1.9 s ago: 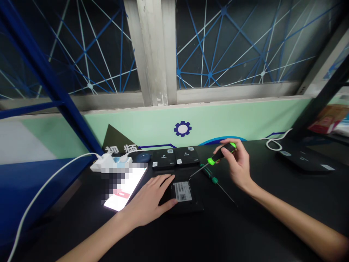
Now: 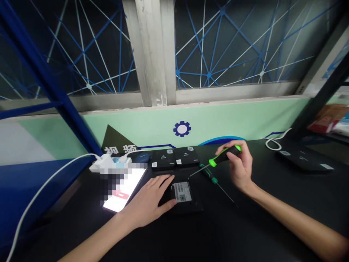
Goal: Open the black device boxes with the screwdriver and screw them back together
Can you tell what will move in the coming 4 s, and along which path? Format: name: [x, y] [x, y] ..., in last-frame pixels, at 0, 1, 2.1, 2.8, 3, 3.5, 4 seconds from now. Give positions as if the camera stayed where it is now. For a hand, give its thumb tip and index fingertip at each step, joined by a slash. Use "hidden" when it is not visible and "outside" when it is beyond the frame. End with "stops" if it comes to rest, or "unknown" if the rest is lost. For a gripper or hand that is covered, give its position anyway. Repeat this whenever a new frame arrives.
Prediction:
black device box with gray label: [183, 195] [183, 195] [180, 191] stops
left hand: [175, 202]/[176, 176] [174, 201]/[173, 174] [173, 195]/[170, 172] stops
right hand: [228, 152]/[229, 148] [224, 154]/[224, 149] [222, 149]/[221, 146] [215, 151]/[221, 147] [215, 152]/[221, 148] [213, 155]/[220, 149] [215, 156]/[220, 150]

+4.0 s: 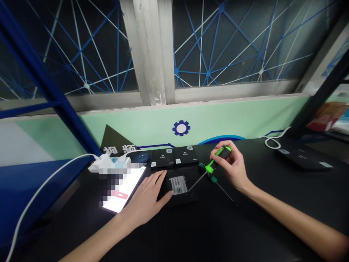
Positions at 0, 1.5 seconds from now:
bright green and black screwdriver: [212, 165] [207, 159]
black device box with gray label: [178, 188] [182, 196]
left hand: [171, 192]/[168, 171] [172, 190]/[175, 176]
right hand: [214, 155]/[219, 149] [208, 153]/[211, 147]

